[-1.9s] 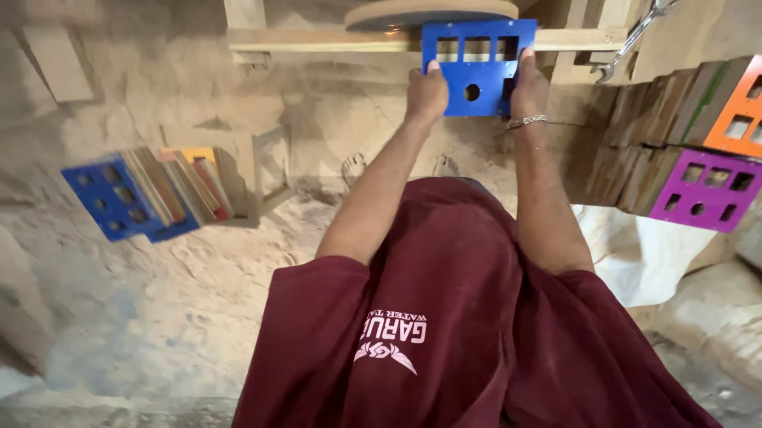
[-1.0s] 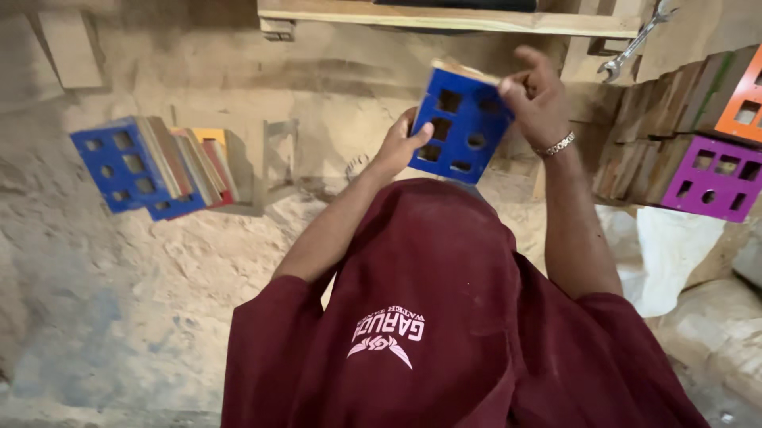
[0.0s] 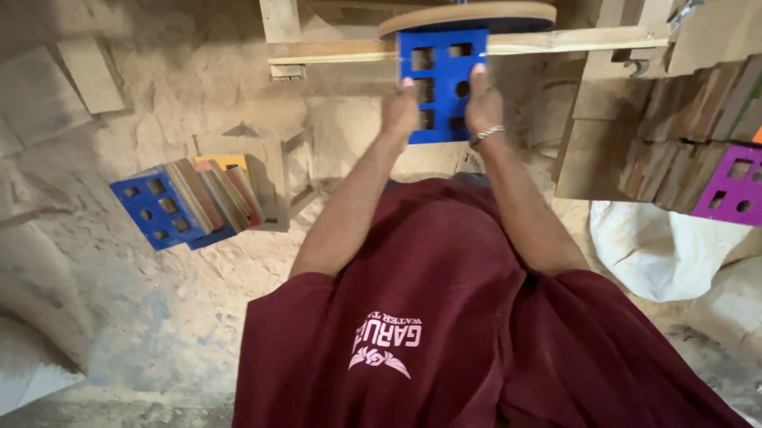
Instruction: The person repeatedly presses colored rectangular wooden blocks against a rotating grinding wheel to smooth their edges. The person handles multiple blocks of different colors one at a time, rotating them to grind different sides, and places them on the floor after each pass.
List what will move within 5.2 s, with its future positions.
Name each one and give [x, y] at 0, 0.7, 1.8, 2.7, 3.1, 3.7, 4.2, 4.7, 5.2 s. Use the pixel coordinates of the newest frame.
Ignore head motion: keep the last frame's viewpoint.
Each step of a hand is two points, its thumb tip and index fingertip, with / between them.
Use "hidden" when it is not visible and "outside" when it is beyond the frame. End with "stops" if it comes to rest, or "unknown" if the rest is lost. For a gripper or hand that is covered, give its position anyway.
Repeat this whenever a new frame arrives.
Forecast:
blue wooden block with cutouts: [442, 87] [474, 70] [429, 70] [502, 43] [522, 106] [442, 192] [415, 89] [416, 59] [459, 44]
left hand: [411, 81]/[417, 96] [444, 65]/[444, 81] [386, 67]/[398, 75] [454, 51]/[442, 66] [476, 108]/[473, 91] [420, 191]/[404, 148] [392, 92]/[392, 88] [387, 55]/[394, 61] [430, 48]/[434, 54]
right hand: [480, 69]/[472, 97] [526, 55]/[516, 80] [473, 54]/[457, 78] [554, 26]/[540, 55] [595, 77]/[574, 89] [500, 173]/[518, 141] [461, 74]/[454, 79] [453, 39]/[457, 67] [504, 37]/[492, 77]

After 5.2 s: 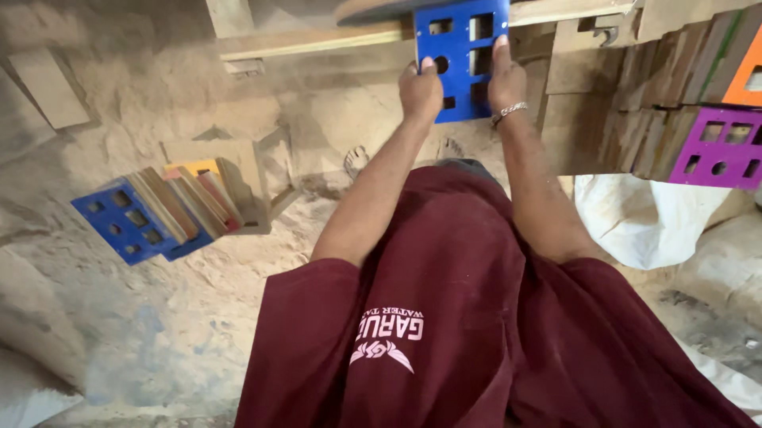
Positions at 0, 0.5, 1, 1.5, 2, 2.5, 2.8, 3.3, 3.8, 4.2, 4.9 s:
blue wooden block with cutouts: [462, 59] [472, 117] [746, 247] [708, 147] [714, 127] stops
blue wooden block with cutouts: [124, 221] [124, 221] [124, 221] [124, 221] [155, 229] [162, 202] [335, 156] [425, 139] [351, 62] [352, 58] [493, 36]
left hand: [428, 57]/[431, 62] [432, 93]/[439, 93] [532, 187]/[533, 172] [322, 216]/[317, 211] [207, 216]/[169, 229] [190, 203]/[193, 211] [288, 161]/[309, 155] [379, 148]/[358, 123] [314, 58]/[332, 70] [316, 57]/[331, 73] [453, 23]/[442, 42]
right hand: [503, 39]/[491, 78] [502, 106]/[502, 104] [680, 235]/[680, 230] [694, 166]/[690, 176] [471, 192]/[476, 175] [486, 161]/[493, 150] [418, 170]/[428, 129] [450, 169]/[459, 140] [400, 43]/[395, 63] [397, 39]/[391, 60] [548, 9]/[527, 34]

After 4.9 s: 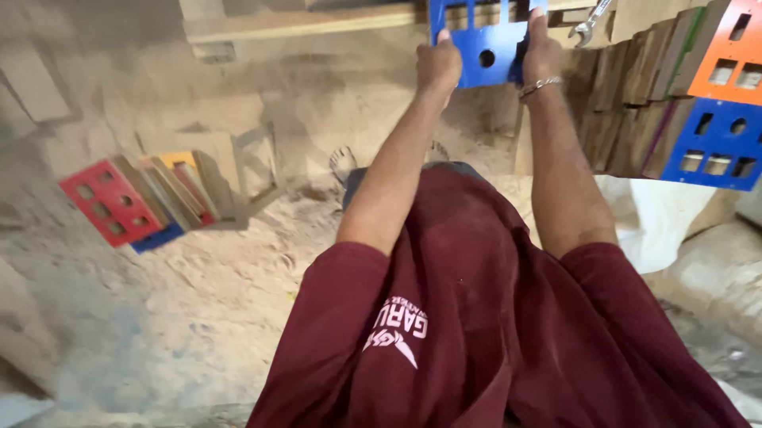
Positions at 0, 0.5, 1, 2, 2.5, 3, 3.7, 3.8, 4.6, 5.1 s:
blue wooden block with cutouts: [486, 36] [463, 110] [421, 39] [462, 79] [399, 25] outside outside [471, 2] [588, 27] [560, 78]
left hand: [444, 25]/[433, 45] [407, 134]/[395, 105] [355, 48]/[366, 65] [413, 100]/[394, 57] [358, 40]/[371, 43] [327, 30]/[338, 46] [402, 34]/[411, 53] [409, 29]/[416, 48] [502, 92]/[502, 63] [511, 117]/[496, 53]
right hand: [543, 8]/[522, 35] [522, 102]/[513, 76] [447, 22]/[436, 48] [453, 79]/[482, 56] [432, 20]/[418, 38] [401, 8]/[400, 46] [481, 14]/[470, 52] [490, 7]/[479, 43] [624, 54]/[593, 46] [579, 82]/[571, 59]

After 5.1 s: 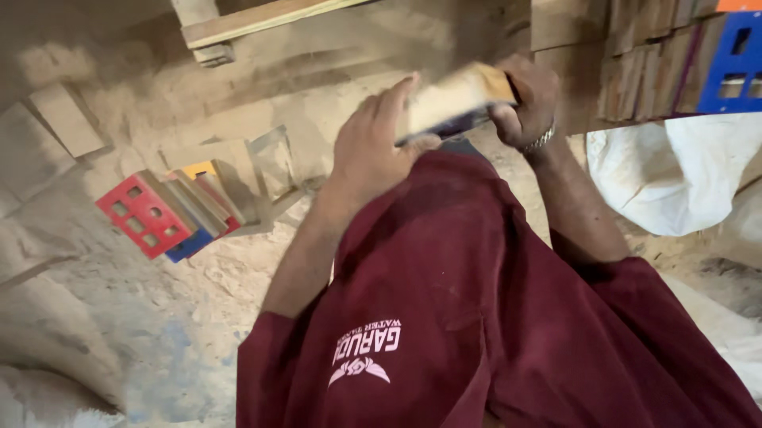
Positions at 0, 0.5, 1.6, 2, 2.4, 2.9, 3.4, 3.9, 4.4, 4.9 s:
blue wooden block with cutouts: [458, 105] [387, 50] [394, 28] [428, 18] [429, 81] [351, 62] [324, 40] [336, 25] [365, 6] [431, 61]
left hand: [429, 142]/[402, 82] [348, 73]/[359, 75] [355, 51]/[360, 61] [388, 19]/[388, 34] [388, 101]/[342, 65] [321, 64]/[331, 60] [291, 37]/[303, 44] [307, 20]/[322, 28] outside/[339, 4] [387, 76]/[379, 43]
right hand: [488, 102]/[490, 75] [436, 33]/[422, 53] [446, 7]/[437, 50] outside/[487, 19] [467, 62]/[491, 66] [395, 31]/[396, 45] [359, 18]/[371, 56] outside/[384, 44] outside/[415, 23] [478, 72]/[471, 49]

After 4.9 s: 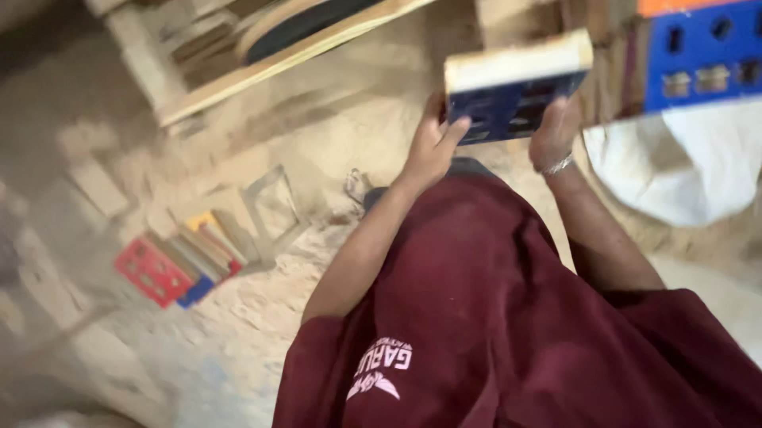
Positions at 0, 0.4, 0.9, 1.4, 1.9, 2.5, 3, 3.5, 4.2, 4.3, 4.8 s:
blue wooden block with cutouts: [516, 93] [619, 118] hidden hidden hidden hidden outside stops
red wooden block with cutouts: [154, 271] [154, 271] [154, 271] [154, 271] [154, 271] [145, 297] [305, 182] [424, 54] outside outside outside
left hand: [459, 107]/[445, 78] [529, 119]/[527, 74] [447, 128]/[442, 125] [377, 198]/[373, 195] [262, 202]/[241, 198] [212, 258]/[205, 263] [338, 150]/[353, 145] [375, 73]/[385, 71] [345, 30]/[356, 41] [346, 28]/[362, 41] [361, 17]/[377, 33]
right hand: [554, 94]/[538, 71] [611, 151]/[624, 120] unknown

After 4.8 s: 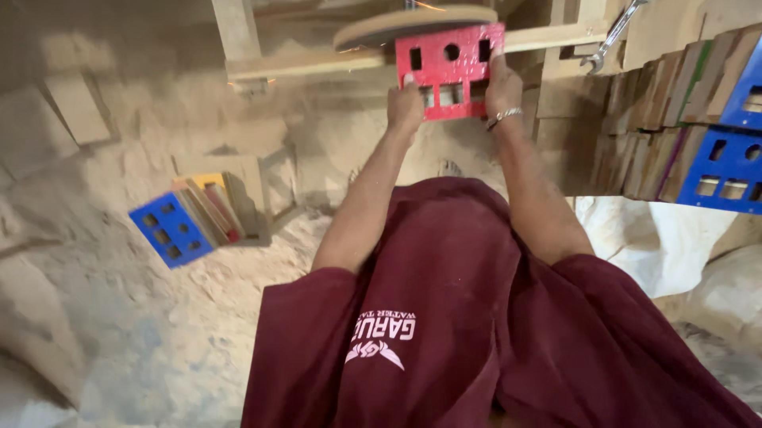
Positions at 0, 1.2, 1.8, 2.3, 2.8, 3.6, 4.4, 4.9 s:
red wooden block with cutouts: [450, 73] [444, 115] [470, 89] [513, 88] [454, 150] [453, 90] [471, 85] [418, 188]
left hand: [411, 77]/[419, 92] [394, 109]/[400, 104] [408, 89]/[420, 103] [464, 93]/[467, 107] [421, 133]/[424, 121] [410, 87]/[415, 94] [449, 77]/[449, 90] [399, 163]/[403, 149]
right hand: [500, 48]/[488, 77] [492, 91]/[476, 92] [499, 65]/[487, 83] [563, 64]/[550, 91] [482, 106]/[496, 94] [478, 70]/[469, 95] [520, 62]/[504, 97] [459, 143]/[473, 119]

